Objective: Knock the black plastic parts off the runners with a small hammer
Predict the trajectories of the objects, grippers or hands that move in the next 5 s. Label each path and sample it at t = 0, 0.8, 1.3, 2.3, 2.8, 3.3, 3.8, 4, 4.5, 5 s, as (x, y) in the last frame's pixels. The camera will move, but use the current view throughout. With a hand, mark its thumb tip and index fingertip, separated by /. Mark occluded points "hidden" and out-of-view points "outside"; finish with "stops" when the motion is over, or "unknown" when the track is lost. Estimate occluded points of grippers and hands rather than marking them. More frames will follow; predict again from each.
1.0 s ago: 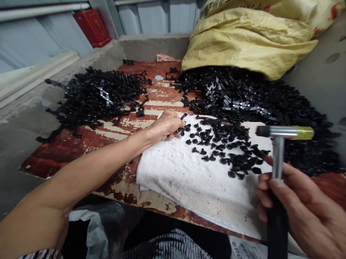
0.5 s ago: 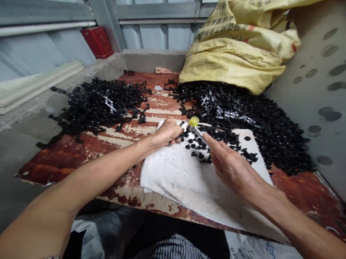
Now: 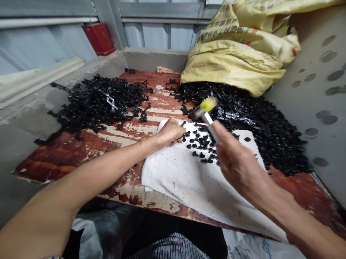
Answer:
small hammer with yellow and black tips: (215, 133) (255, 171) stops
left hand: (184, 133)/(183, 133) (191, 123)/(191, 120) (193, 124)/(193, 123) stops
right hand: (210, 143)/(208, 132) (247, 167)/(246, 161) (247, 169)/(246, 160) (245, 169)/(246, 160) (246, 170)/(246, 161) (247, 170)/(245, 160) stops

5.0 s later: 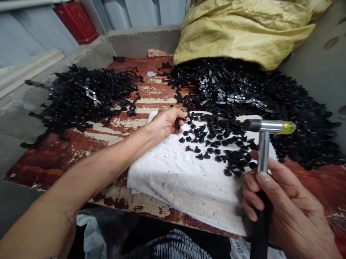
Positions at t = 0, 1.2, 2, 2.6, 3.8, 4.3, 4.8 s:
small hammer with yellow and black tips: (263, 171) (262, 172) (262, 172) (253, 171) hidden (234, 138) (223, 133)
black plastic branched runner: (177, 121) (177, 121) (178, 121) (178, 119) (176, 118) (172, 122) (185, 142)
left hand: (187, 115)/(186, 114) (186, 115)/(186, 114) (187, 116)/(181, 112) (187, 115)/(182, 111) (185, 116)/(178, 112) (182, 116)/(177, 112) (203, 131)/(205, 134)
right hand: (255, 171)/(252, 156) (254, 171)/(254, 159) (252, 171)/(253, 160) (243, 168)/(237, 152) unknown

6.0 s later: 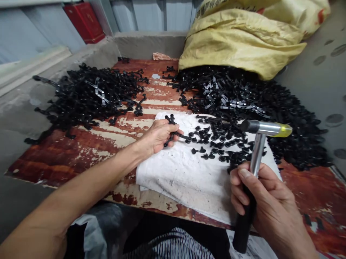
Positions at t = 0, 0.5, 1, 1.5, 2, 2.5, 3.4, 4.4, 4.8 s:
small hammer with yellow and black tips: (254, 171) (254, 171) (253, 172) (253, 171) (253, 171) (252, 171) (216, 149) (233, 177) (236, 174)
black plastic branched runner: (173, 132) (174, 133) (173, 133) (173, 132) (174, 133) (174, 133) (175, 129) (176, 143) (177, 143)
left hand: (179, 128)/(175, 127) (182, 131)/(175, 125) (181, 130)/(177, 127) (181, 130)/(177, 125) (182, 130)/(179, 126) (182, 130)/(177, 125) (183, 131)/(176, 123) (176, 141)/(175, 140) (181, 141)/(171, 144)
right hand: (238, 167)/(238, 171) (239, 167)/(240, 169) (239, 169)/(240, 170) (238, 168)/(239, 169) (238, 168)/(239, 168) (237, 168)/(239, 170) (224, 172)/(216, 141) (236, 173)/(221, 161) (240, 172)/(223, 161)

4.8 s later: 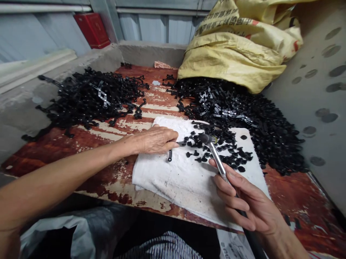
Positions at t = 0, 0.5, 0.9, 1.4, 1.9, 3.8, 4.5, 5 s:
small hammer with yellow and black tips: (224, 175) (226, 173) (226, 172) (225, 172) (225, 173) (268, 174) (276, 174) (268, 184)
black plastic branched runner: (173, 145) (171, 135) (171, 135) (170, 135) (170, 135) hidden hidden hidden
left hand: (177, 144)/(168, 146) (179, 130)/(175, 130) (180, 133)/(176, 129) stops
right hand: (227, 173)/(214, 163) (231, 172)/(219, 161) (230, 173)/(219, 161) (230, 172)/(219, 161) (230, 173)/(217, 161) (259, 169)/(255, 159) (272, 172)/(260, 165) (259, 180)/(250, 178)

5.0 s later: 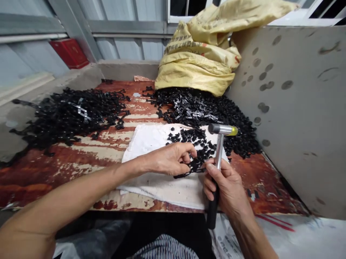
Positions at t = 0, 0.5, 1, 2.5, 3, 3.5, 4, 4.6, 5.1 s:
small hammer with yellow and black tips: (217, 164) (201, 175) (204, 171) (207, 173) (209, 174) (210, 173) (209, 173) (206, 173) (206, 174)
black plastic branched runner: (188, 171) (173, 171) (155, 165) (166, 166) (170, 175) (172, 169) (156, 164) (148, 163) (148, 163)
left hand: (188, 168)/(193, 160) (181, 157)/(176, 165) (162, 155)/(157, 164) (175, 152)/(165, 159) (183, 162)/(173, 169) (184, 155)/(174, 163) (162, 156)/(159, 160) (155, 153)/(153, 160) (156, 154)/(154, 161)
right hand: (208, 162)/(209, 163) (185, 174)/(187, 180) (193, 169)/(196, 172) (196, 172)/(199, 173) (198, 172)/(200, 172) (200, 171)/(201, 172) (198, 172)/(200, 172) stops

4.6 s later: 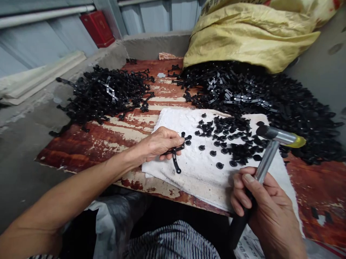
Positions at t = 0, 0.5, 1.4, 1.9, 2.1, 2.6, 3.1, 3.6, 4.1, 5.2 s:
small hammer with yellow and black tips: (259, 176) (259, 177) (260, 177) (260, 177) (259, 177) (233, 162) (242, 161) (224, 161) (229, 153) (270, 177)
black plastic branched runner: (175, 150) (175, 151) (175, 151) (175, 151) (173, 150) (172, 148) (172, 147) (172, 150) (197, 164) (189, 145)
left hand: (183, 141)/(181, 148) (184, 142)/(182, 149) (184, 142)/(181, 150) (183, 141)/(181, 149) (183, 142)/(179, 150) (182, 142)/(177, 149) (182, 142)/(175, 149) (183, 145)/(177, 151) (203, 159)/(196, 155) (194, 141)/(190, 141)
right hand: (242, 173)/(243, 173) (243, 173)/(244, 172) (242, 173)/(243, 172) (241, 173)/(242, 172) (244, 172)/(242, 171) (232, 176)/(225, 144) (234, 175)/(230, 138) (219, 166)/(211, 149) (213, 152)/(217, 158) (256, 171)/(254, 174)

